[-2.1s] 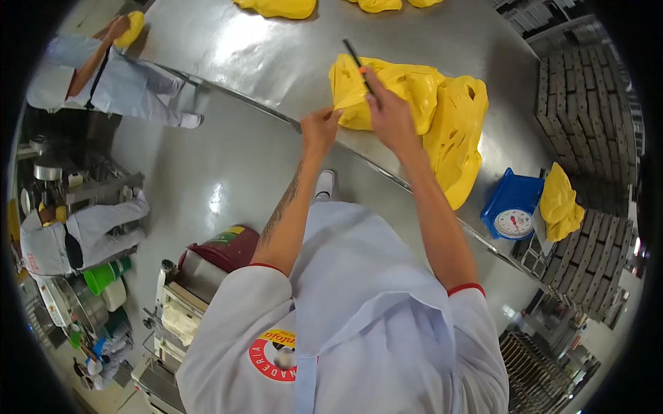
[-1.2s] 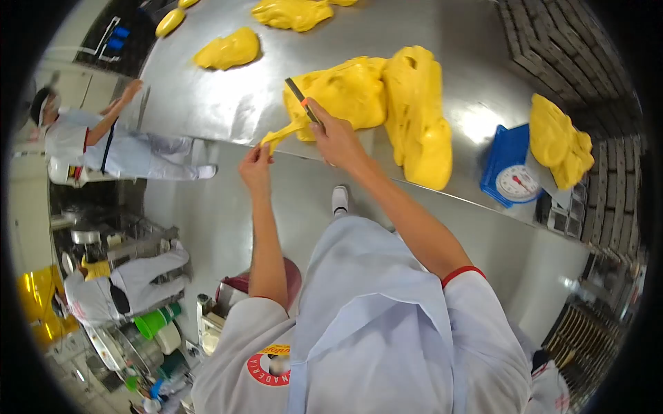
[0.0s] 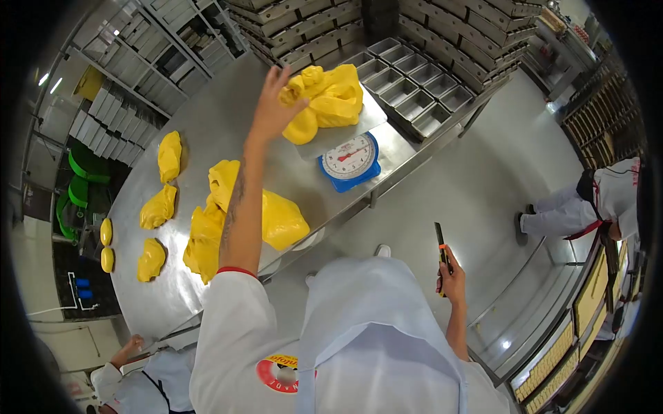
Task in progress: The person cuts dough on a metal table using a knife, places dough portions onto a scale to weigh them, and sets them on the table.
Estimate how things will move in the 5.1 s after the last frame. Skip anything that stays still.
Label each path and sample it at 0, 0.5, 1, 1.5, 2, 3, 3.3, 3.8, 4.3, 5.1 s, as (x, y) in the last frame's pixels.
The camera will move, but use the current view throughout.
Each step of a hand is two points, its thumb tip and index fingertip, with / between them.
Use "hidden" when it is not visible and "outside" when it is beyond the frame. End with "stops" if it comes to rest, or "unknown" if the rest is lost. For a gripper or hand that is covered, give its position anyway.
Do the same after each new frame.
orange and black utility knife: (442, 254) (459, 231) (459, 261) hidden hidden (161, 229) (181, 258) (226, 268) (183, 260) (179, 266)
folded yellow dough portion: (324, 101) (324, 101) (319, 100) (229, 74) (100, 239) (153, 276) stops
yellow dough block: (204, 240) (204, 240) (204, 240) (204, 240) (204, 240) (192, 256) (182, 266) (174, 270) (196, 264) (201, 264)
left hand: (304, 99)/(289, 67) (349, 116)/(326, 76) (350, 112)/(337, 74) (180, 82)/(190, 63) (75, 280)/(68, 267) (198, 259)/(185, 248) (192, 276)/(186, 270) (151, 266)/(149, 260) (193, 279)/(187, 273) (194, 277)/(187, 270)
right hand: (442, 265)/(446, 247) (459, 241)/(462, 224) (456, 265)/(461, 254) (450, 275)/(453, 265) (409, 237)/(412, 223) (171, 236)/(162, 227) (189, 262)/(181, 255) (239, 282)/(223, 268) (191, 264)/(184, 257) (189, 267)/(181, 263)

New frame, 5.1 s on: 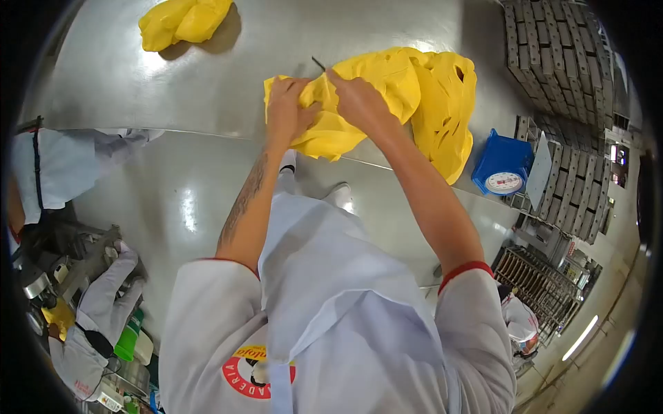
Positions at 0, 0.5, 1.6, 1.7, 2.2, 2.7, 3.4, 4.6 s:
orange and black utility knife: (326, 69) (422, 219) (405, 302) (395, 307) (411, 295) (425, 283) (465, 248) (374, 181)
yellow dough block: (352, 101) (388, 82) (388, 82) (388, 82) (388, 82) (388, 82) (388, 82) (358, 98)
yellow dough portion: hidden (314, 123) (567, 226) (565, 213) (545, 179) stops
left hand: (320, 102)/(313, 79) (313, 94)/(309, 58) (586, 224)/(584, 217) (581, 211)/(579, 207) (559, 171)/(566, 145) (452, 158)/(440, 148) (372, 121)/(334, 98) (289, 111)/(293, 112)
right hand: (353, 96)/(336, 71) (419, 238)/(426, 218) (404, 302)/(409, 300) (395, 306)/(399, 304) (383, 293)/(386, 292) (426, 283)/(427, 280) (462, 254)/(461, 249) (385, 201)/(378, 177)

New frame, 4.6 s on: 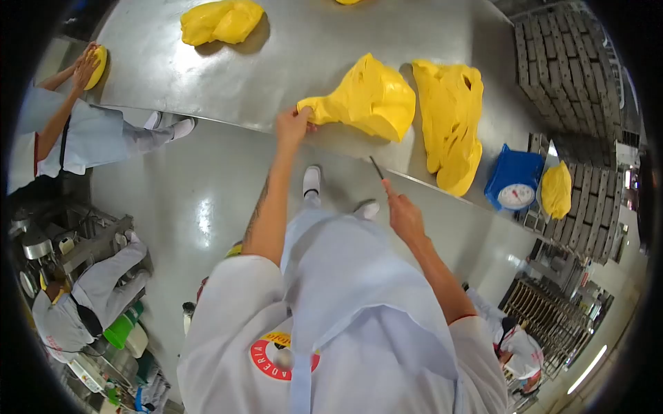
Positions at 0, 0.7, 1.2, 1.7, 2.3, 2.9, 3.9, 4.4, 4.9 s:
orange and black utility knife: (383, 180) (408, 208) (473, 275) (405, 317) (450, 291) (408, 294) (452, 99) (375, 174) (401, 194)
yellow dough block: (371, 99) (383, 93) (383, 93) (383, 93) (383, 93) (383, 93) (379, 99) (363, 102) (375, 96)
small yellow dough piece: (314, 109) (215, 157) (572, 185) hidden hidden hidden hidden hidden hidden
small yellow dough piece: hidden hidden hidden hidden hidden hidden hidden (319, 130) (238, 161)
left hand: (307, 107)/(310, 110) (196, 164)/(209, 145) (567, 191)/(576, 182) (568, 179)/(574, 156) (477, 181)/(477, 172) (490, 174)/(494, 167) (365, 113)/(353, 100) (316, 135)/(315, 132) (234, 164)/(230, 162)
right hand: (394, 202)/(388, 176) (411, 232)/(413, 210) (462, 283)/(475, 277) (407, 315)/(410, 314) (450, 293)/(452, 290) (410, 294)/(412, 291) (455, 137)/(457, 101) (390, 193)/(380, 170) (410, 214)/(405, 192)

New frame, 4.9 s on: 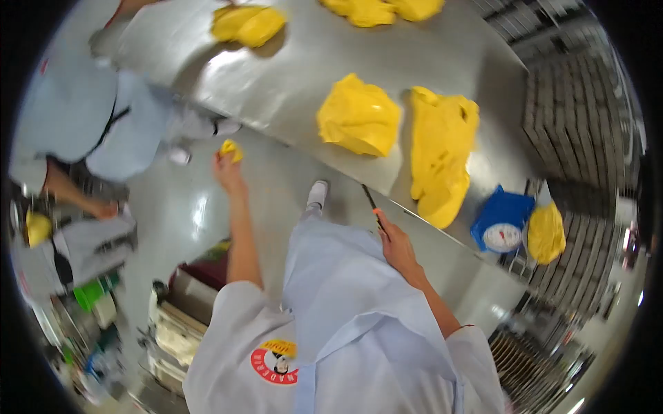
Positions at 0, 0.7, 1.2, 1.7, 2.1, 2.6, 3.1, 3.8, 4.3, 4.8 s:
orange and black utility knife: (376, 211) (451, 326) (403, 336) (404, 327) (408, 324) (395, 326) (406, 321) (428, 308) (457, 115) (365, 142)
yellow dough portion: (546, 233) (546, 233) (546, 233) (546, 233) (544, 225) (538, 194) (564, 87) (244, 3) stops
small yellow dough piece: (230, 151) (578, 249) (562, 250) (562, 250) hidden hidden hidden hidden hidden hidden
left hand: (225, 152)/(223, 150) (578, 250)/(583, 244) (578, 237)/(577, 228) (578, 263)/(580, 250) (542, 269)/(566, 262) (560, 234)/(565, 225) (599, 132)/(600, 137) (262, 72)/(249, 63) (363, 111)/(354, 85) (341, 97)/(339, 84)
right hand: (383, 233)/(380, 209) (440, 331)/(452, 328) (403, 336)/(407, 334) (403, 327)/(405, 326) (407, 325)/(410, 324) (394, 326)/(396, 325) (396, 336)/(400, 333) (416, 321)/(428, 315) (454, 141)/(456, 116) (365, 181)/(371, 147)

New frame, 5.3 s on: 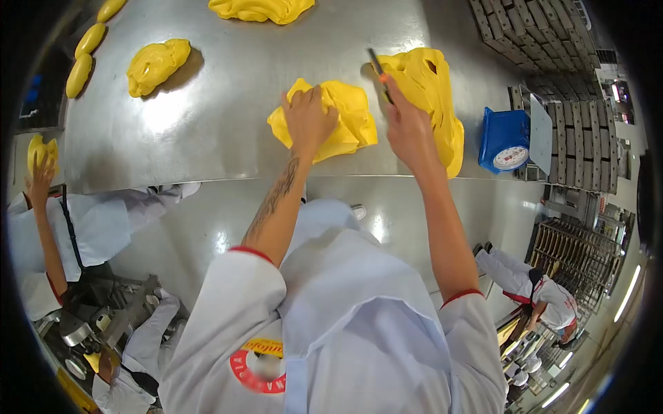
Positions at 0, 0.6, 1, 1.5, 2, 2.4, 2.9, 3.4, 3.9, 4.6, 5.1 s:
orange and black utility knife: (382, 77) (373, 182) (313, 76) (391, 185) (436, 231) (449, 270) (494, 258) (457, 286) (469, 270) (464, 263) (452, 268)
yellow dough block: (329, 119) (326, 124) (320, 128) (354, 116) stops
yellow dough portion: hidden hidden hidden (296, 135) (293, 145) (313, 182) (576, 162) (548, 146) (541, 130) stops
left hand: (332, 106)/(318, 81) (275, 110)/(280, 98) (302, 110)/(296, 98) (276, 116)/(273, 102) (295, 152)/(294, 132) (317, 191)/(311, 175) (595, 171)/(591, 154) (565, 140)/(561, 134) (561, 115)/(556, 93) (472, 157)/(471, 144) (464, 160)/(465, 151)
right hand: (391, 108)/(389, 76) (388, 208)/(379, 179) (335, 109)/(320, 84) (402, 211)/(395, 187) (428, 249)/(438, 233) (441, 277)/(451, 268) (492, 261)/(498, 257) (451, 287)/(457, 285) (466, 273)/(470, 270) (464, 264)/(466, 261) (452, 269)/(455, 266)

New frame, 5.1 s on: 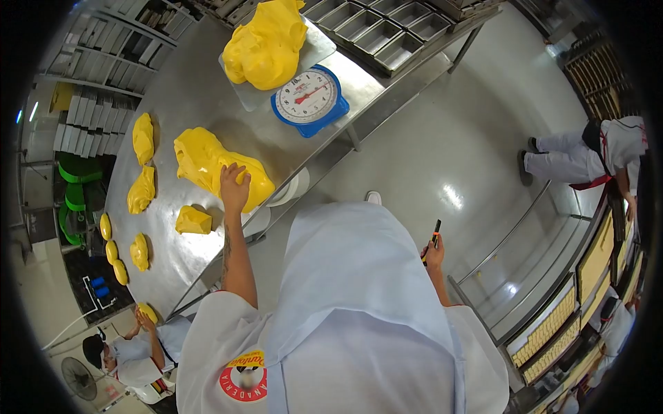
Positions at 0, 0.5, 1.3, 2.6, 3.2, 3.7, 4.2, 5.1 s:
orange and black utility knife: (433, 239) (434, 232) (438, 224) (348, 237) (319, 240) (343, 226) (407, 213) (400, 267)
yellow dough block: (194, 220) (194, 220) (194, 220) (194, 220) (198, 229) (166, 204) (250, 39) (274, 36)
yellow dough portion: (264, 45) (264, 45) (260, 42) (137, 298) stops
left hand: (247, 176)/(243, 169) (246, 177)/(243, 170) (272, 29)/(240, 12) (163, 225)/(158, 219) (196, 235)/(189, 226) (156, 206)/(159, 201) (232, 53)/(224, 33) (182, 131)/(182, 125)
right hand: (431, 241)/(438, 232) (431, 233)/(439, 225) (431, 228)/(440, 218) (347, 250)/(358, 231) (318, 253)/(323, 232) (342, 239)/(348, 218) (400, 226)/(415, 206) (396, 275)/(408, 260)

